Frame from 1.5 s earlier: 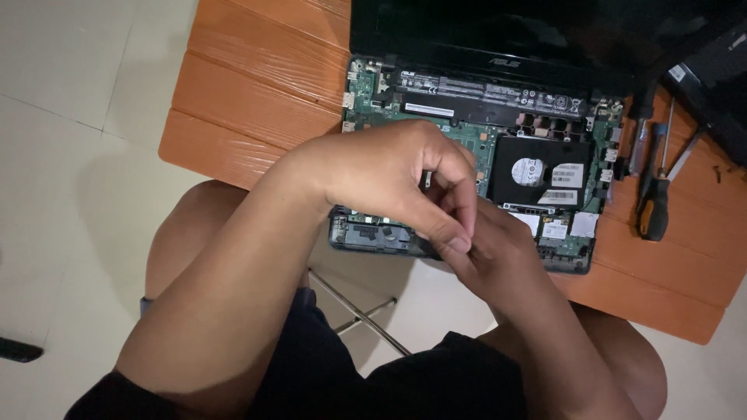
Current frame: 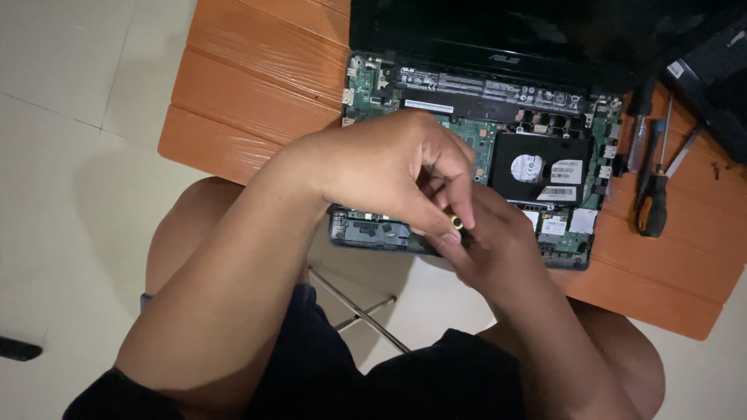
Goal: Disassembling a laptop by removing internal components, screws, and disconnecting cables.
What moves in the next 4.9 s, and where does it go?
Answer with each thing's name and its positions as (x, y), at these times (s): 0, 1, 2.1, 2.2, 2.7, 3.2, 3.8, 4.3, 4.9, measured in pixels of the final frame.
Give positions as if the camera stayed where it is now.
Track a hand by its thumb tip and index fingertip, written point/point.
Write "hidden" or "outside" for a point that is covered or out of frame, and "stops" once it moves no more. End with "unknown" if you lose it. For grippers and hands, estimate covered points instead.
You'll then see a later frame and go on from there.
right hand: (427, 227)/(435, 208) (436, 227)/(439, 210) (434, 230)/(435, 214) (436, 227)/(436, 212) (431, 232)/(433, 212) (441, 232)/(440, 212) (441, 236)/(434, 213) (433, 236)/(434, 209) (428, 237)/(431, 218)

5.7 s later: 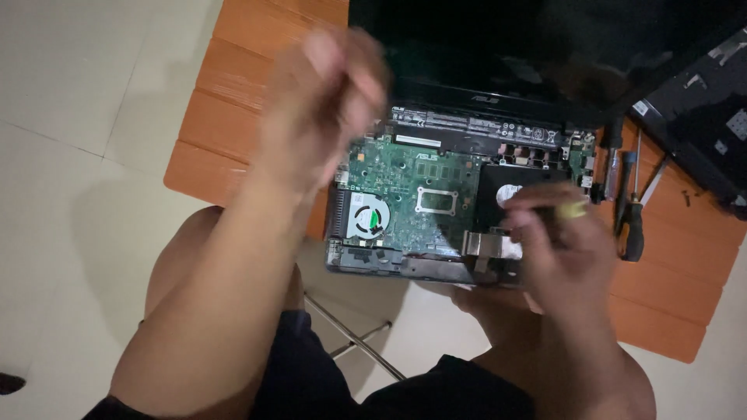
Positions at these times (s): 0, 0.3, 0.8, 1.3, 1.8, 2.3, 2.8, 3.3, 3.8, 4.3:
black precision screwdriver with yellow cap: (551, 212) (551, 198) (463, 213) (447, 179) (448, 174) (434, 190) (424, 191) stops
left hand: (339, 67)/(365, 106) (312, 18)/(337, 9) (363, 38)/(349, 17) (458, 138)/(454, 107) (448, 178)/(451, 168) (429, 196)/(432, 186) (419, 203)/(416, 186) (421, 199)/(430, 195) (426, 207)/(427, 198) (429, 213)/(424, 197)
right hand: (511, 212)/(507, 210) (517, 199)/(520, 192) (441, 217)/(436, 207) (432, 188)/(422, 180) (424, 190)/(415, 176) (417, 200)/(404, 174) (412, 199)/(414, 197) (417, 196)/(416, 195) (393, 211)/(402, 196) (414, 202)/(416, 198)

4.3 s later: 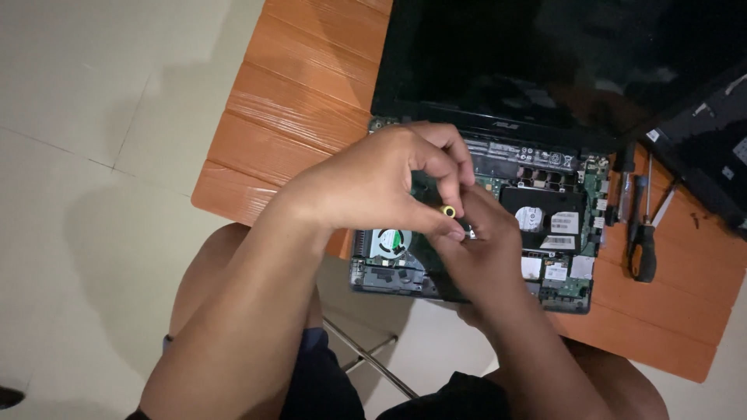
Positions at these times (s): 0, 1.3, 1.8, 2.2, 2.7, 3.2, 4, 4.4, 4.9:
right hand: (437, 221)/(440, 218) (431, 227)/(428, 211) (431, 226)/(446, 223) (432, 225)/(443, 216) (426, 227)/(439, 217) (435, 223)/(441, 222) (432, 228)/(439, 219) (419, 235)/(425, 213) (417, 231)/(417, 221)

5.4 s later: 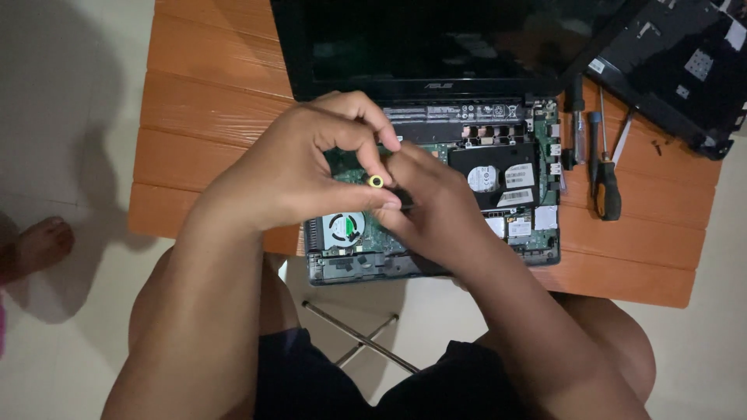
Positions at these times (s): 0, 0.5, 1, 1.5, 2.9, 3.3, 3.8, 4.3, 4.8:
black precision screwdriver with yellow cap: (379, 184) (379, 185) (376, 181) (333, 154) (323, 131) (324, 131) (317, 124) (371, 145) (400, 172)
left hand: (398, 203)/(386, 190) (399, 204)/(384, 192) (396, 202)/(381, 188) (345, 133)/(326, 125) (322, 97)/(303, 97) (321, 97)/(302, 96) (305, 81)/(291, 90) (396, 156)/(373, 150) (426, 188)/(402, 174)
right hand: (375, 203)/(386, 187) (362, 213)/(374, 196) (366, 211)/(363, 188) (359, 194)/(368, 199) (379, 204)/(361, 202) (377, 203)/(358, 203) (382, 202)/(355, 200) (418, 175)/(396, 171) (377, 196)/(391, 207)

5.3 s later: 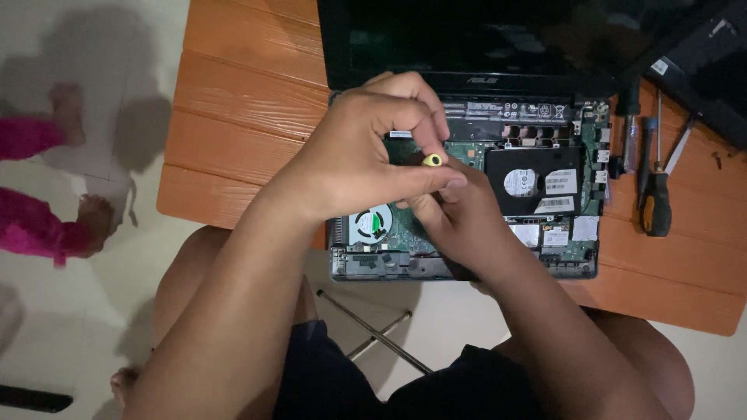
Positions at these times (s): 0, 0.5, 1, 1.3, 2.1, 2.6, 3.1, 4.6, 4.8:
black precision screwdriver with yellow cap: (432, 162) (426, 165) (409, 184) (410, 182) (412, 180) (411, 180) (410, 177) (354, 109) (351, 106)
left hand: (459, 177)/(433, 168) (455, 182)/(429, 168) (421, 204)/(416, 193) (420, 206)/(416, 191) (423, 201)/(416, 191) (422, 199)/(416, 188) (422, 199)/(415, 184) (352, 79)/(342, 68) (347, 73)/(338, 63)
right hand: (408, 190)/(405, 203) (406, 193)/(404, 205) (394, 199)/(397, 190) (401, 198)/(393, 193) (399, 198)/(402, 187) (397, 201)/(407, 192) (406, 193)/(400, 187) (395, 189)/(385, 191) (400, 189)/(383, 190)

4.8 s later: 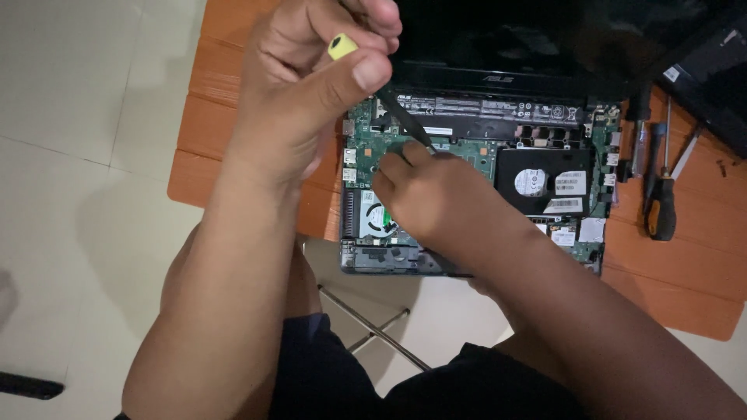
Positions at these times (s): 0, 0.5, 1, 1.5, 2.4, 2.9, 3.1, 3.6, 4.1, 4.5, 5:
black precision screwdriver with yellow cap: (385, 97) (383, 93) (384, 92) (384, 92) (382, 96) (383, 94) (383, 93) (382, 88) (435, 104) (439, 121) (509, 209)
left hand: (384, 63)/(375, 53) (377, 53)/(368, 46) (376, 50)/(371, 44) (375, 50)/(370, 44) (370, 54)/(364, 48) (373, 53)/(367, 52) (376, 54)/(366, 50) (382, 47)/(366, 48) (437, 64)/(424, 76) (444, 82)/(436, 86) (519, 187)/(520, 174)
right hand: (414, 185)/(396, 186) (409, 188)/(396, 194) (418, 191)/(402, 189) (402, 207)/(389, 182) (409, 198)/(385, 184) (408, 198)/(387, 182) (411, 189)/(398, 188) (437, 208)/(427, 211) (743, 237)/(736, 242) (716, 225)/(706, 230) (711, 240)/(689, 231)

